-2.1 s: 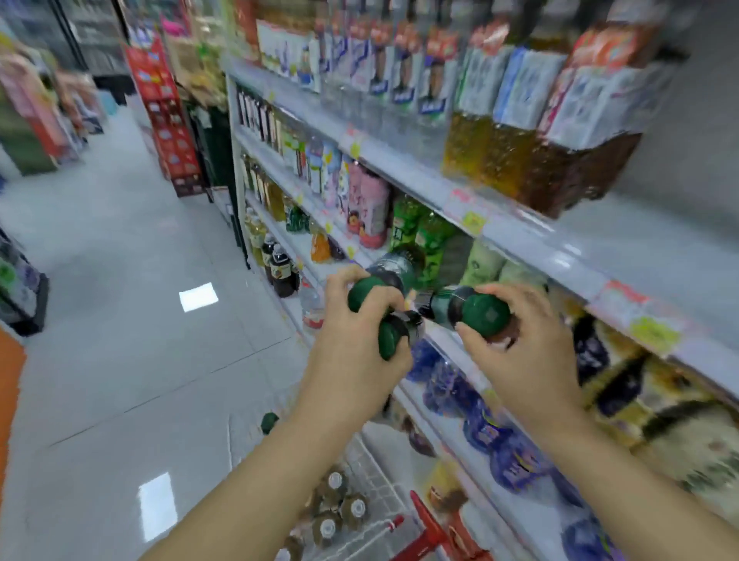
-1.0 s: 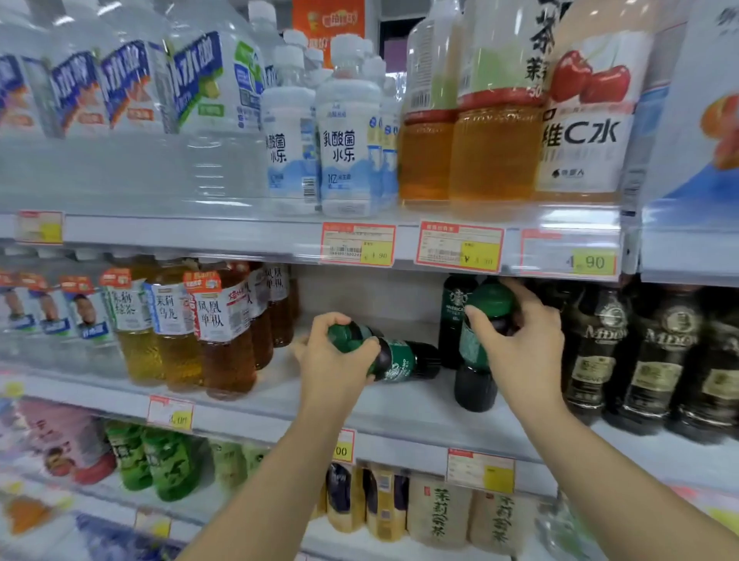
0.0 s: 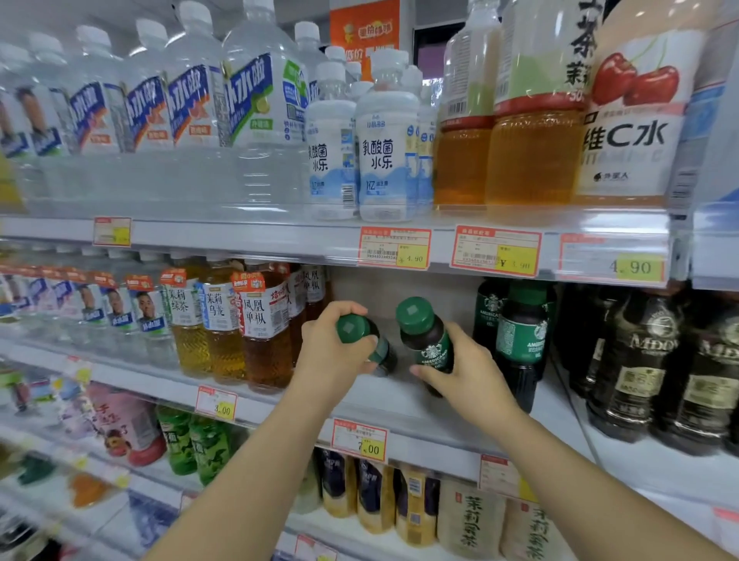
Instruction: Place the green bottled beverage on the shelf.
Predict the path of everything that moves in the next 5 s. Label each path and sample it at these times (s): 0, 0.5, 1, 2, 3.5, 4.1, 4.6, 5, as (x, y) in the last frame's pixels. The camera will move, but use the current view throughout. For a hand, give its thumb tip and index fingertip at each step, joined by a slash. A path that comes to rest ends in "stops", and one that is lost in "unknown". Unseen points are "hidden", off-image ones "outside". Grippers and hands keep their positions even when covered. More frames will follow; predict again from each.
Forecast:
green-capped Starbucks Americano bottle: (522, 344) (522, 344) (529, 341) (541, 319) (541, 319) (541, 319) (538, 340) (539, 338)
green-capped Starbucks Americano bottle: (427, 342) (438, 343) (440, 342) (485, 338) (489, 335) (501, 290) stops
green-capped Starbucks Americano bottle: (365, 341) (391, 347) (399, 343) (428, 345) (557, 370) (526, 358) (487, 359) (488, 360)
left hand: (377, 336)/(372, 311) (413, 299)/(400, 300) (421, 363)/(401, 327) (443, 376)/(427, 329) (487, 359)/(475, 324) (552, 378)/(533, 334) (502, 363)/(486, 325) (501, 378)/(485, 336)
right hand: (408, 364)/(424, 322) (434, 359)/(451, 318) (503, 364)/(539, 341) (474, 359)/(509, 312) (528, 408)/(558, 348) (505, 401)/(512, 350) (525, 363)/(550, 331) (517, 359)/(551, 334)

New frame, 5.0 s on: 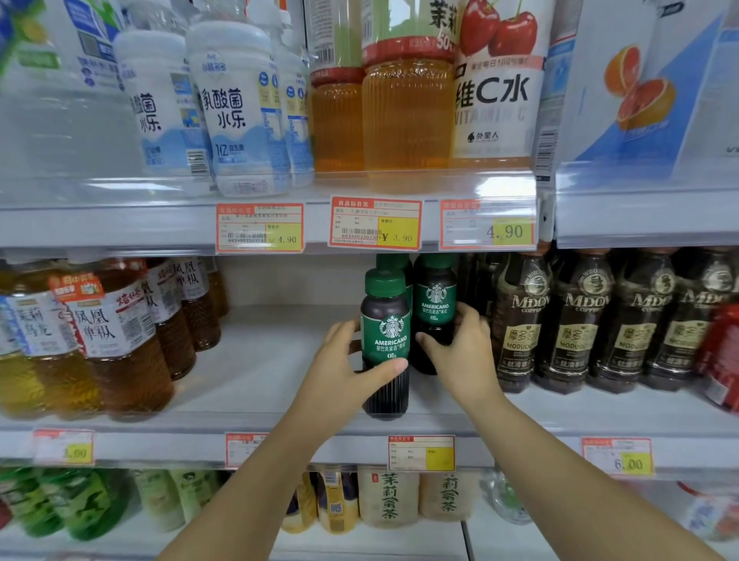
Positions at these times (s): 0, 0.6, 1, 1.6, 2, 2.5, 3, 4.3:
green-capped Starbucks Americano bottle: (435, 310) (424, 291) (424, 291) (424, 291) hidden hidden hidden hidden
green-capped Starbucks Americano bottle: (394, 264) (394, 264) (393, 310) (391, 311) hidden hidden hidden hidden
green-capped Starbucks Americano bottle: (386, 341) (436, 340) (447, 333) (444, 320) stops
green-capped Starbucks Americano bottle: hidden hidden hidden hidden outside outside outside (192, 425)
green-capped Starbucks Americano bottle: hidden hidden hidden hidden outside outside outside (323, 390)
left hand: (401, 357)/(384, 315) (418, 341)/(391, 301) (397, 330)/(377, 296) (361, 346)/(361, 311) outside outside outside (237, 358)/(177, 319)
right hand: (419, 332)/(448, 302) (423, 379)/(436, 325) (433, 373)/(452, 317) (401, 385)/(400, 345) outside outside outside (313, 367)/(318, 296)

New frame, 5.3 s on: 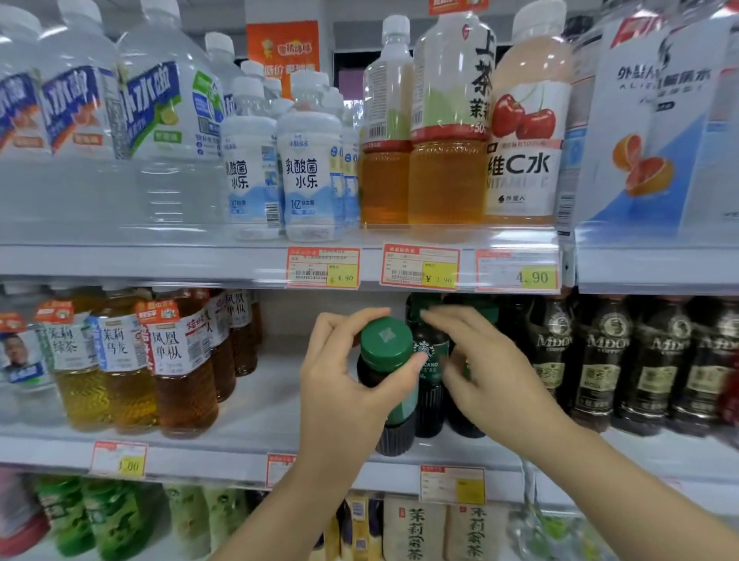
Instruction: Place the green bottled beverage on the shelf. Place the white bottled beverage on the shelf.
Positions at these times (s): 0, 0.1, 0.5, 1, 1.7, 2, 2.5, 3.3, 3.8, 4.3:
green-capped Starbucks Americano bottle: (476, 330) (476, 330) (476, 330) (476, 330) (476, 330) (476, 330) (476, 330) (478, 365) (471, 365) (471, 365)
green-capped Starbucks Americano bottle: (388, 384) (408, 388) (505, 388) (495, 383) (436, 382) (436, 391) (426, 372) (429, 371) (422, 360) (422, 360)
green-capped Starbucks Americano bottle: (427, 361) (433, 330) (433, 330) (436, 359) (456, 316) (456, 316) (456, 316) (456, 316) (456, 316) hidden
left hand: (421, 353)/(395, 311) (444, 356)/(421, 311) (442, 341)/(428, 306) (441, 382)/(420, 341) (456, 408)/(437, 351) (439, 392)/(432, 342) (443, 390)/(425, 335) (441, 376)/(426, 327) (328, 449)/(334, 418) outside
right hand: (436, 358)/(416, 306) (424, 423)/(405, 347) (477, 422)/(497, 370) (469, 412)/(491, 363) (418, 414)/(438, 362) (428, 440)/(432, 382) (448, 419)/(469, 375) (470, 401)/(497, 348) (373, 455)/(366, 429) outside

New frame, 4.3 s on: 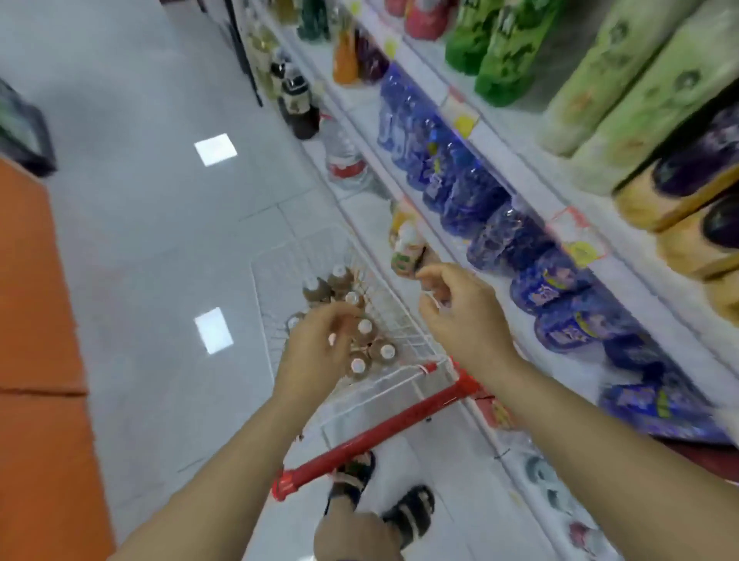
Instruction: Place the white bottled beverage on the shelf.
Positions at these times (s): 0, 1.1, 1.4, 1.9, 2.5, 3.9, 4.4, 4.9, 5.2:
white-capped coconut latte bottle: (297, 325) (273, 303) (281, 281) hidden hidden hidden outside outside outside
white-capped coconut latte bottle: hidden (326, 334) (339, 302) hidden hidden outside outside outside outside
left hand: (347, 323)/(361, 312) (290, 323)/(295, 319) (303, 294)/(302, 290) unknown
right hand: (425, 294)/(417, 275) (329, 345)/(328, 335) (350, 311)/(349, 291) unknown

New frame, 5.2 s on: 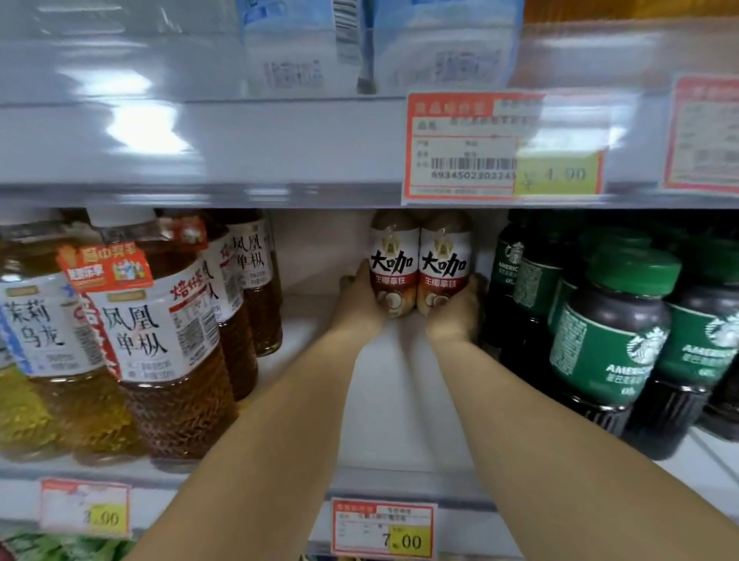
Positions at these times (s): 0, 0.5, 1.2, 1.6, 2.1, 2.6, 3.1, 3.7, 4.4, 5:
white-capped coconut latte bottle: hidden hidden outside outside outside outside hidden outside (328, 336) (332, 289)
white-capped coconut latte bottle: hidden hidden outside outside outside outside outside outside (182, 463) (210, 432)
left hand: (394, 287)/(382, 269) (381, 323)/(390, 294) outside outside outside outside unknown
right hand: (439, 298)/(466, 278) (402, 312)/(405, 298) outside outside outside outside outside outside/(496, 542) (314, 255)/(332, 217) (340, 334)/(355, 280)

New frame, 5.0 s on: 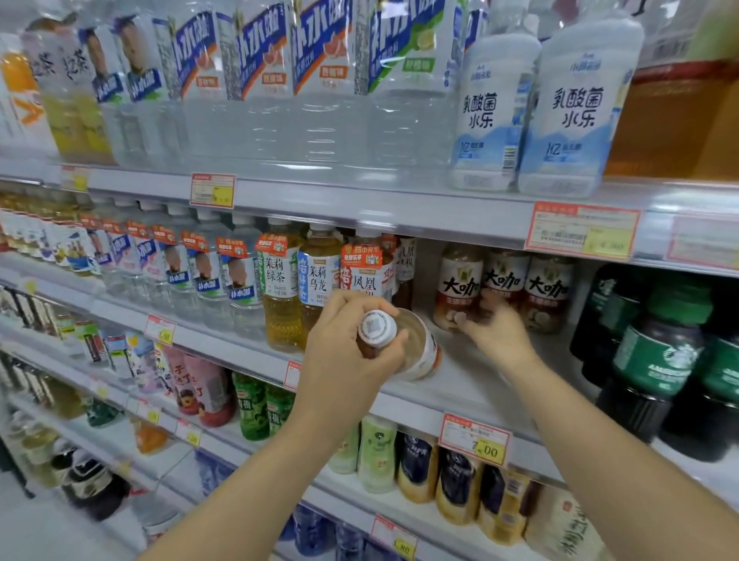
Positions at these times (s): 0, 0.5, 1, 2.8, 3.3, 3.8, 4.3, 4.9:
white-capped coconut latte bottle: (458, 289) (462, 278) (462, 278) (464, 264) (466, 269) (412, 336) hidden hidden
white-capped coconut latte bottle: (402, 342) (495, 327) (503, 320) (551, 299) (551, 299) (551, 299) hidden hidden
left hand: (402, 333)/(398, 317) (477, 306)/(467, 269) (531, 356)/(503, 314) (476, 298)/(457, 287) (480, 304)/(466, 295) outside/(302, 548) outside outside
right hand: (459, 319)/(474, 287) (471, 355)/(506, 311) (529, 404)/(522, 352) (639, 448)/(663, 469) (642, 446)/(660, 466) outside outside outside

